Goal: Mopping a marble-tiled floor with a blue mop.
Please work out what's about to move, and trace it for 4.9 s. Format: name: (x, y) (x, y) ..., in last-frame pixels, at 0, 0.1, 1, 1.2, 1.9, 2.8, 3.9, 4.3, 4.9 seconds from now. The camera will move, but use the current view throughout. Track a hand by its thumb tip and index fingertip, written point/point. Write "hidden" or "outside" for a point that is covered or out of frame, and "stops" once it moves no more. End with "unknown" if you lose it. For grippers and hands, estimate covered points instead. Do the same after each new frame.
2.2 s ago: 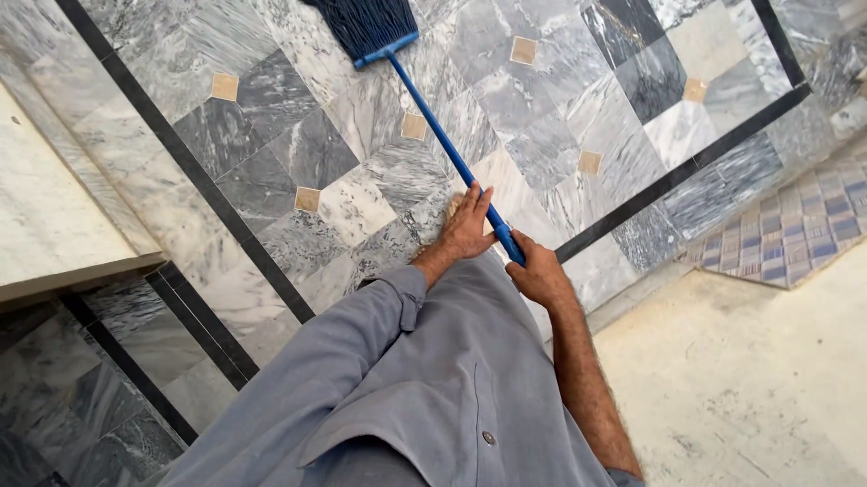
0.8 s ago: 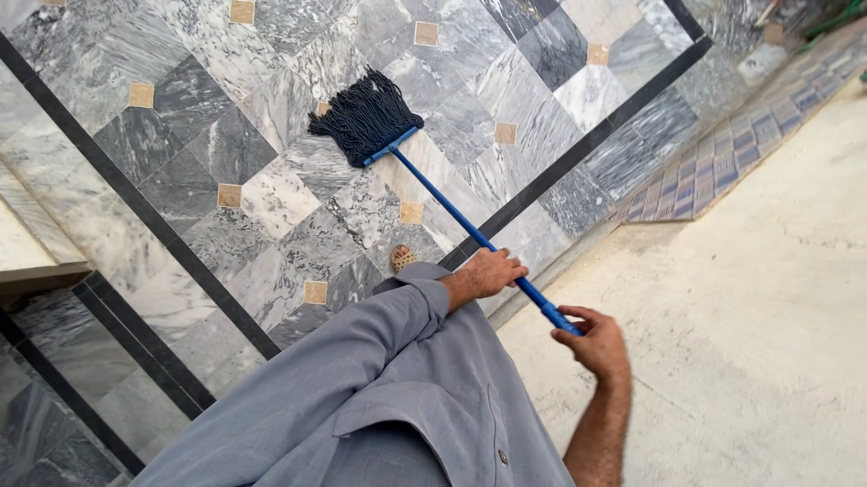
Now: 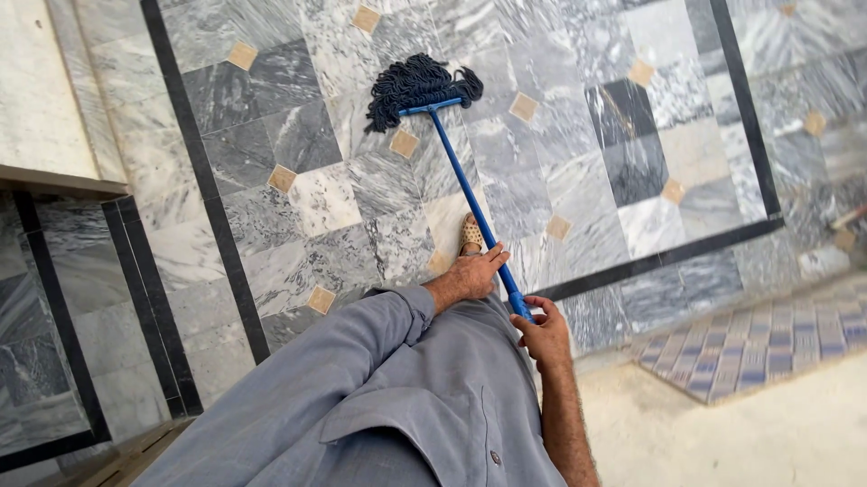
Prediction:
blue string mop: (463, 183) (464, 157) outside outside outside outside outside outside outside
left hand: (489, 288)/(506, 252) (496, 261)/(506, 226) (445, 40)/(440, 4) outside outside outside outside outside outside
right hand: (511, 318)/(526, 301) (509, 287)/(521, 270) (441, 50)/(449, 39) outside outside outside outside outside outside

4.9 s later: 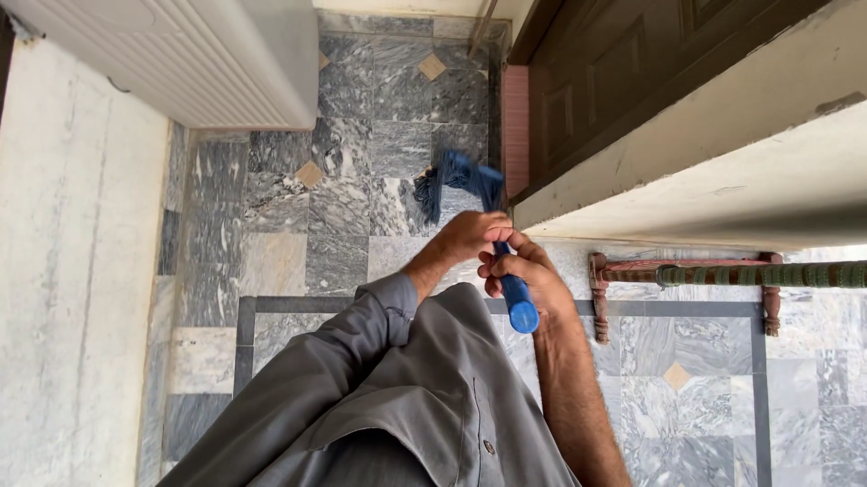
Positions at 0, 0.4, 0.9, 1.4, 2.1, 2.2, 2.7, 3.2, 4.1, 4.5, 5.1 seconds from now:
blue string mop: (489, 221) (489, 153) (479, 236) (497, 243) (462, 132) (458, 126) (458, 176) (487, 293) (485, 479) outside outside
left hand: (506, 243)/(507, 236) (512, 198)/(503, 187) (492, 303)/(502, 287) (502, 304)/(511, 290) (475, 240)/(485, 197) (467, 239)/(473, 197) (467, 279)/(485, 252) (494, 407)/(516, 371) outside outside outside
right hand: (498, 268)/(489, 237) (492, 249)/(492, 215) (498, 343)/(508, 313) (522, 368)/(538, 339) (483, 223)/(489, 204) (475, 216)/(480, 204) (471, 294)/(485, 272) (504, 417)/(514, 390) outside outside outside

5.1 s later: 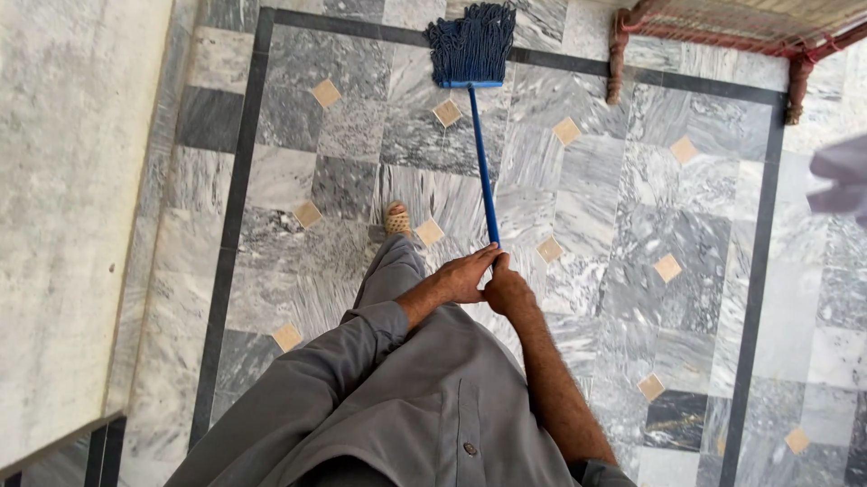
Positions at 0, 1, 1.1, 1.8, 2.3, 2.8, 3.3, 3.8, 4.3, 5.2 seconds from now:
blue string mop: (482, 157) (436, 478) outside outside outside outside outside outside outside outside
left hand: (493, 299)/(502, 247) outside outside outside outside outside outside outside outside outside
right hand: (487, 288)/(507, 257) outside outside outside outside outside outside outside outside outside

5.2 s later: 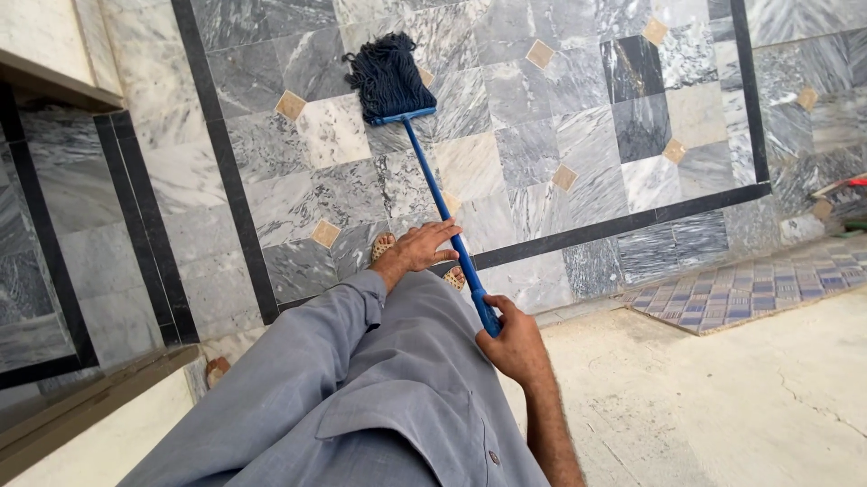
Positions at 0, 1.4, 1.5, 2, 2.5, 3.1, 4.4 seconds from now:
blue string mop: (432, 184) outside outside outside outside outside outside
left hand: (459, 256)/(459, 228) (400, 48)/(406, 82) (393, 10)/(402, 24) outside outside outside outside
right hand: (485, 334)/(490, 298) (380, 46)/(398, 31) outside outside outside outside outside

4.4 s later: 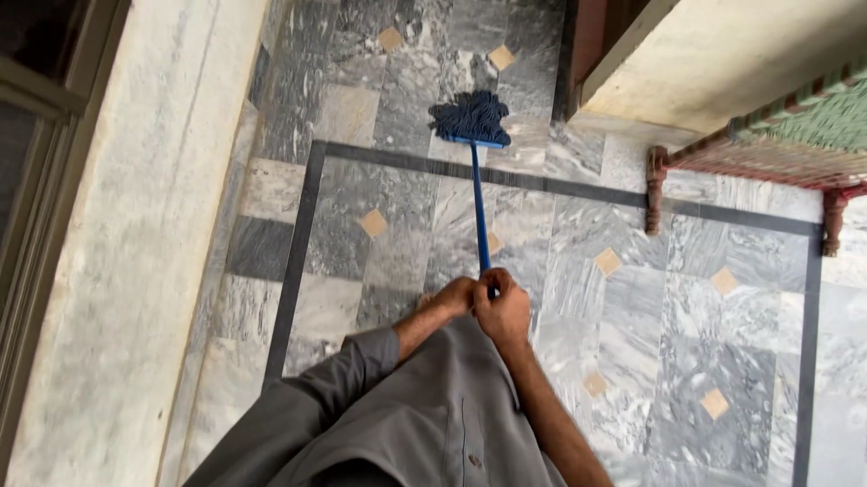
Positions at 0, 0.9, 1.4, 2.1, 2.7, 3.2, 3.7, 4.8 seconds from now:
blue string mop: (478, 198) outside outside outside outside outside outside (476, 97)
left hand: (485, 299)/(481, 313) (525, 63)/(528, 73) outside outside outside outside (519, 8)/(518, 16) (450, 138)/(431, 171)
right hand: (482, 281)/(485, 276) outside outside outside outside outside (523, 30)/(509, 2) outside

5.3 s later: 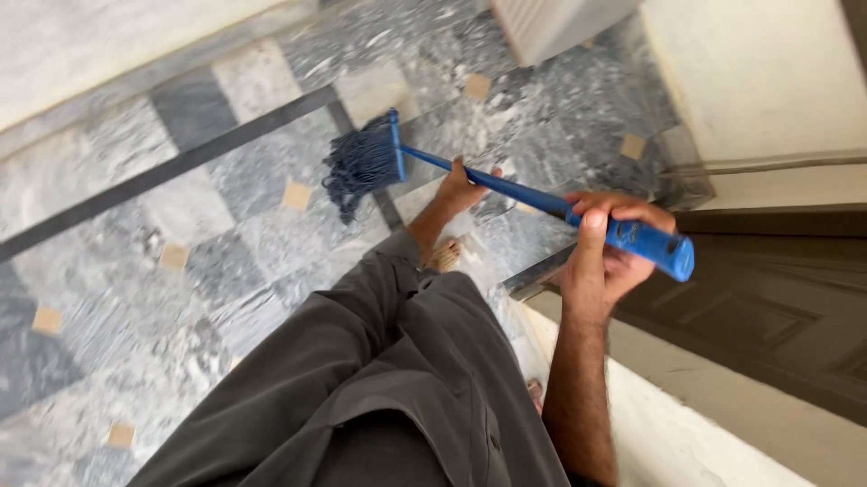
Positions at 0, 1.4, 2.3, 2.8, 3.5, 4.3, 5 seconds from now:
blue string mop: (481, 179) (233, 319) (358, 189) (458, 100) (166, 150) (236, 70) outside
left hand: (489, 165)/(472, 164) (258, 284)/(258, 297) (397, 170)/(383, 179) (488, 112)/(471, 111) (215, 148)/(207, 151) (285, 84)/(261, 86) (474, 26)/(460, 25)
right hand: (591, 214)/(623, 216) (241, 402)/(246, 380) (396, 190)/(417, 189) (438, 160)/(451, 142) (134, 199)/(144, 175) (294, 54)/(280, 37) (424, 45)/(431, 34)

